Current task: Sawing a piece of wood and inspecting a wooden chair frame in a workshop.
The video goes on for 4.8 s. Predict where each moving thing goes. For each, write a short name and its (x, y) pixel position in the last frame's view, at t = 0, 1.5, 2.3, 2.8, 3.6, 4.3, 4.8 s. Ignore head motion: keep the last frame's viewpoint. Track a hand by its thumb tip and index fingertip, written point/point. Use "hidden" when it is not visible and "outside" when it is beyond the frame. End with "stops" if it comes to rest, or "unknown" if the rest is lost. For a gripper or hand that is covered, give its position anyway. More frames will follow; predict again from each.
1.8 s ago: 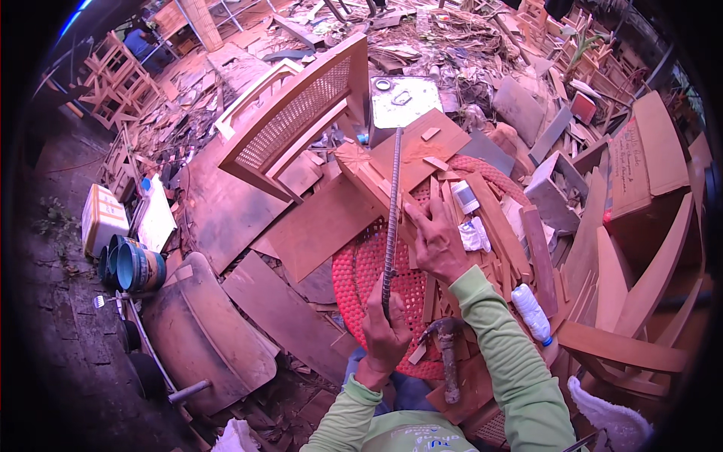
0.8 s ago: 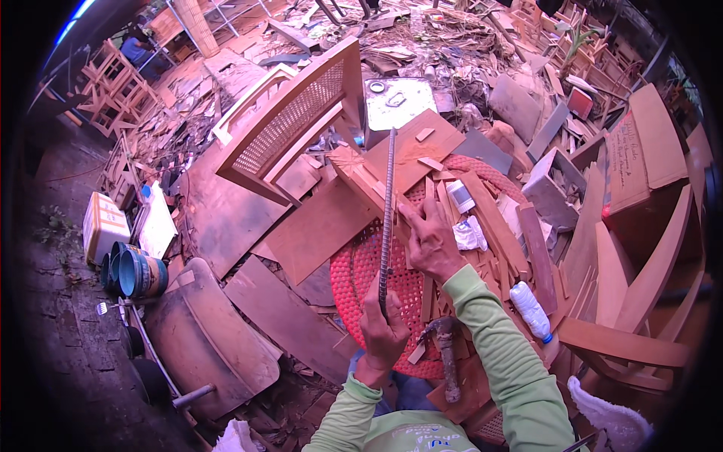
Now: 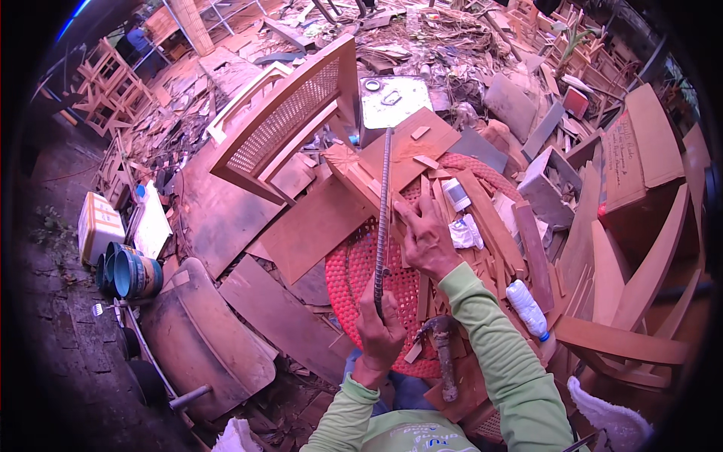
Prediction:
hacksaw with rebar frame: (383, 220) (416, 216) (415, 225) (416, 217) (416, 224) (385, 219) (383, 221)
left hand: (385, 298)/(378, 280) (417, 312)/(404, 277) (423, 323)/(405, 285) (419, 320)/(407, 282) (413, 323)/(400, 293) (383, 293)/(375, 275) (384, 298)/(378, 284)
right hand: (410, 231)/(399, 202) (424, 227)/(408, 197) (431, 227)/(411, 198) (429, 228)/(409, 198) (426, 230)/(409, 199) (403, 247)/(402, 210) (407, 249)/(402, 211)

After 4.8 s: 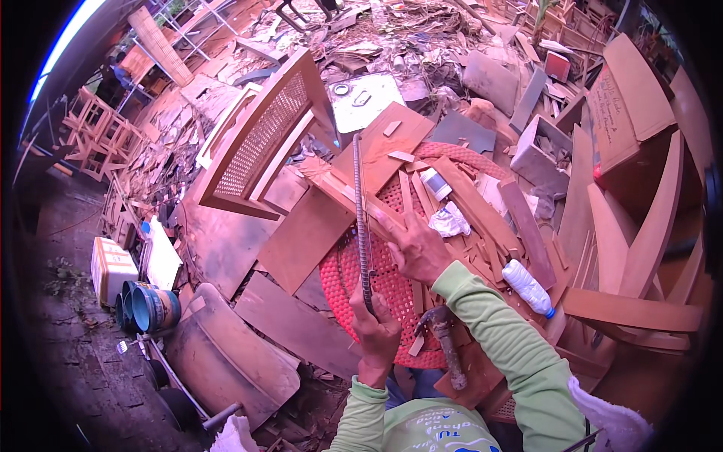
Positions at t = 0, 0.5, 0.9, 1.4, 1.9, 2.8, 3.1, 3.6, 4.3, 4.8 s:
hacksaw with rebar frame: (361, 224) (356, 231) (355, 207) (355, 212) (368, 246) (363, 261) (363, 229) (359, 264) (360, 219) (369, 252)
left hand: (374, 298)/(366, 285) (371, 304)/(362, 289) (364, 272)/(357, 259) (365, 284)/(358, 271) (375, 315)/(366, 301) (375, 323)/(368, 312) (370, 292)/(362, 280) (370, 324)/(364, 312) (374, 288)/(366, 274) (377, 319)/(369, 305)

